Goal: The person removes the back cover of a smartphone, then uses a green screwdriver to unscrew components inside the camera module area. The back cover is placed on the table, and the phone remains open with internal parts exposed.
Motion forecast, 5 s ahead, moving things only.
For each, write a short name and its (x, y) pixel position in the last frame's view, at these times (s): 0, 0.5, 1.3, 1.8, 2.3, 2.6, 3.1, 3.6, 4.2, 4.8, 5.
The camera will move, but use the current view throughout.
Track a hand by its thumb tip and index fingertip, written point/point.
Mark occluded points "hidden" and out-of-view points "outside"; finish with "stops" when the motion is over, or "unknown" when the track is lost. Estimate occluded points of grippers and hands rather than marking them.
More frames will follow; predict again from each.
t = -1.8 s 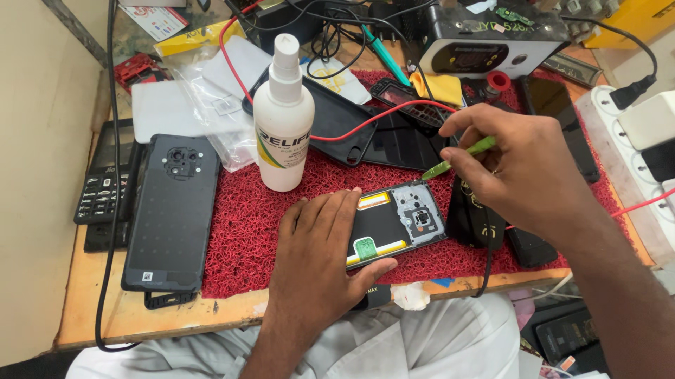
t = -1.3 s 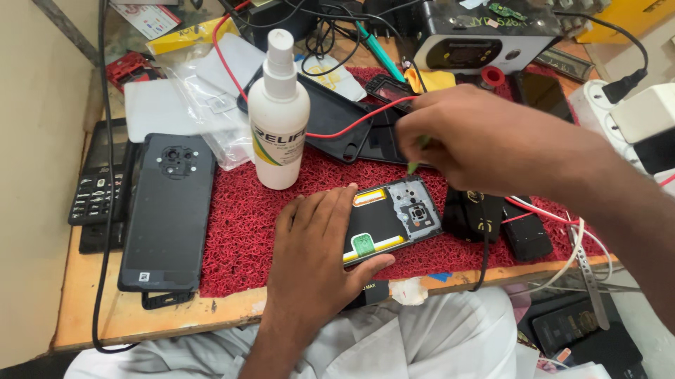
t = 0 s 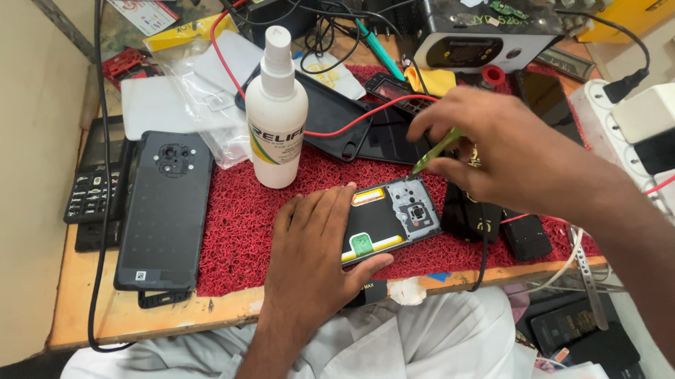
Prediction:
green screwdriver: (441, 146) (463, 143) (444, 150) (452, 146) (448, 147) (451, 151) (452, 151) (480, 166) (468, 170) (453, 164) (458, 167)
black pack with gold ESD print: (471, 204) (471, 204) (471, 204) (471, 204) (510, 208) (507, 193) (501, 163) (494, 122) stops
left hand: (390, 261)/(346, 185) (390, 261)/(345, 186) (390, 262)/(345, 185) (431, 272)/(392, 207) (511, 300)/(499, 227) (360, 267)/(312, 201) stops
right hand: (420, 166)/(419, 130) (458, 140)/(456, 122) (438, 148)/(465, 141) (429, 144)/(444, 122) (437, 145)/(445, 130) (439, 155)/(440, 129) (444, 155)/(437, 128) (472, 165)/(470, 142) (456, 174)/(457, 149) (444, 169)/(459, 146) (443, 187)/(444, 134)

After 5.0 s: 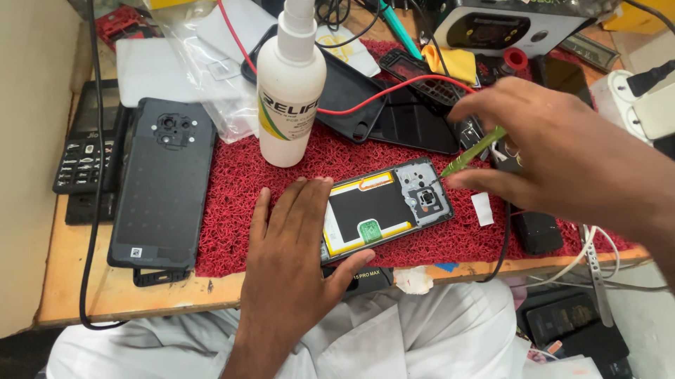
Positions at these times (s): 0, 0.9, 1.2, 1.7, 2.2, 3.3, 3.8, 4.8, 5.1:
green screwdriver: (472, 153) (479, 151) (476, 156) (472, 158) (473, 160) (501, 167) (495, 175) stops
right hand: (455, 173)/(460, 117) (464, 167)/(490, 136) (461, 158)/(466, 133) (458, 163)/(477, 132) (461, 163)/(468, 127) (507, 176)/(499, 154) (501, 173)/(519, 174) (491, 173)/(479, 125) (496, 181)/(484, 155)

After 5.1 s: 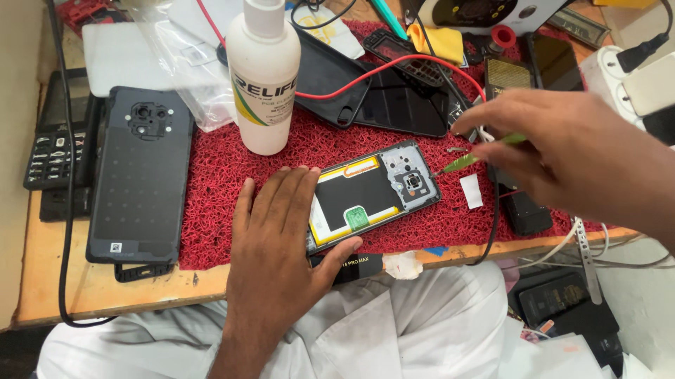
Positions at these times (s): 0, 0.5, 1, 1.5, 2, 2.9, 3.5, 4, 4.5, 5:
green screwdriver: (482, 153) (481, 148) (482, 152) (482, 152) (467, 169) (450, 190) (456, 187) (462, 186) stops
right hand: (484, 163)/(471, 136) (472, 149)/(462, 120) (472, 160)/(455, 131) (479, 162)/(464, 131) (462, 176)/(459, 155) (424, 201)/(393, 172) (453, 207)/(425, 161) (460, 198)/(446, 171) (459, 182)/(449, 145) (455, 200)/(451, 164)

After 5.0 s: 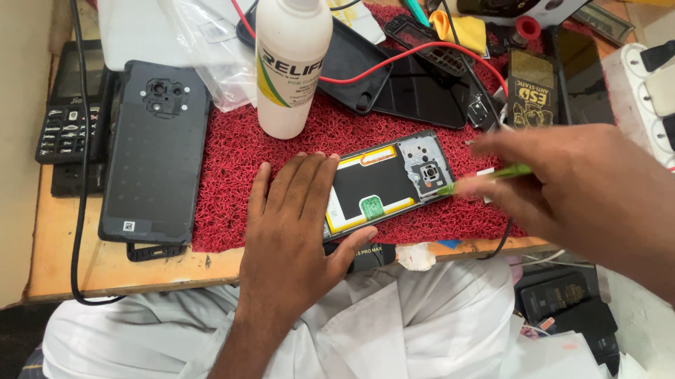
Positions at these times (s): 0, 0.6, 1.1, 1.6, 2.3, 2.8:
green screwdriver: (483, 180) (479, 182) (497, 165) (480, 152) (467, 147) (456, 144)
right hand: (471, 193)/(467, 157) (470, 193)/(460, 159) (481, 166)/(478, 139) (470, 150)/(467, 125) (450, 146)/(452, 118) (440, 149)/(460, 132)

